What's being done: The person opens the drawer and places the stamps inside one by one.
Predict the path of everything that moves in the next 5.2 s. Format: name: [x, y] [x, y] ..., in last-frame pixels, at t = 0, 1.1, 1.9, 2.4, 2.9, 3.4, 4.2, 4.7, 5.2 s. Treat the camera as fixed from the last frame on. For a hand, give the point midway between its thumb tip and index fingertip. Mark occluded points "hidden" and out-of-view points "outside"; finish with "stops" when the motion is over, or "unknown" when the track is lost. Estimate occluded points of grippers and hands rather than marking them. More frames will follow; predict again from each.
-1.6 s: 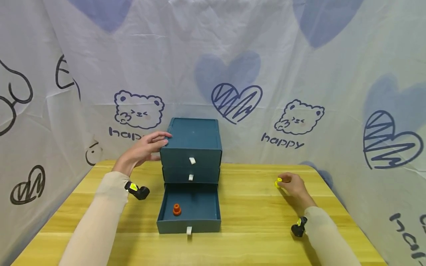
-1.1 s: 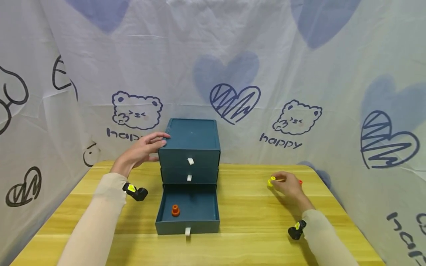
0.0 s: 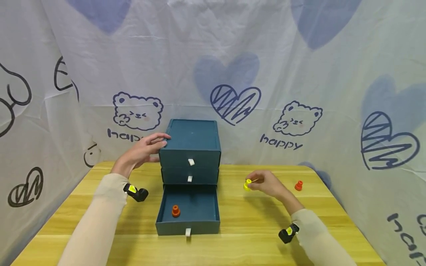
yellow stamp: [248, 185] [223, 191] [212, 196] [205, 196] [198, 198] [193, 199] [188, 203] stops
right hand: [244, 180] [220, 188] [209, 190] [203, 192] [197, 193] [192, 194] [201, 189] [225, 186] [257, 182]

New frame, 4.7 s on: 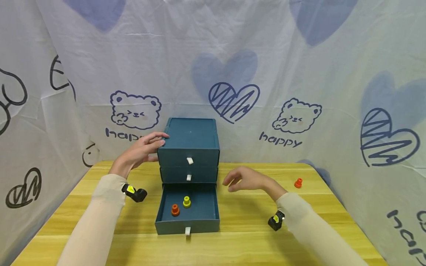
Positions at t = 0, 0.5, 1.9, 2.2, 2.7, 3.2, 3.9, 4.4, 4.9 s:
red stamp: [298, 183] hidden [299, 183] [298, 184] [297, 184] [287, 183] [259, 182] [246, 184] [230, 188]
right hand: [224, 185] [257, 180] [292, 177] [291, 178] [292, 181] [281, 180] [254, 178] [242, 181] [226, 185]

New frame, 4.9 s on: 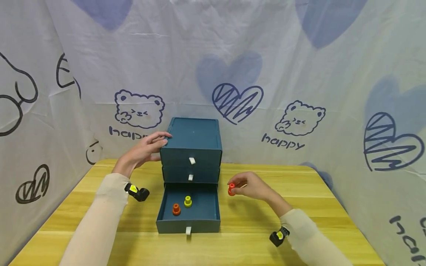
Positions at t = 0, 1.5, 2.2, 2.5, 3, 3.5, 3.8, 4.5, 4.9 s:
red stamp: [232, 189] [200, 197] [194, 202] [193, 205] [191, 210] stops
right hand: [228, 186] [199, 194] [194, 198] [194, 201] [195, 196] [197, 201] [197, 215] [189, 232] [188, 232]

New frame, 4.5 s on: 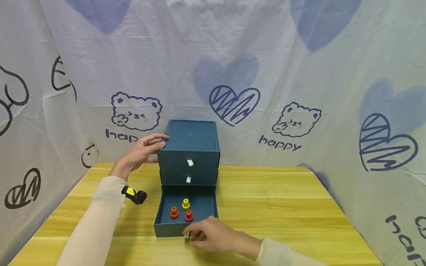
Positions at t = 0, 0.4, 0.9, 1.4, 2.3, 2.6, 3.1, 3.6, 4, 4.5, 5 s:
right hand: [187, 235] [186, 235] [186, 228] [186, 223] [187, 212] [187, 209] [187, 202] [187, 199] [188, 197] [188, 193] [188, 192]

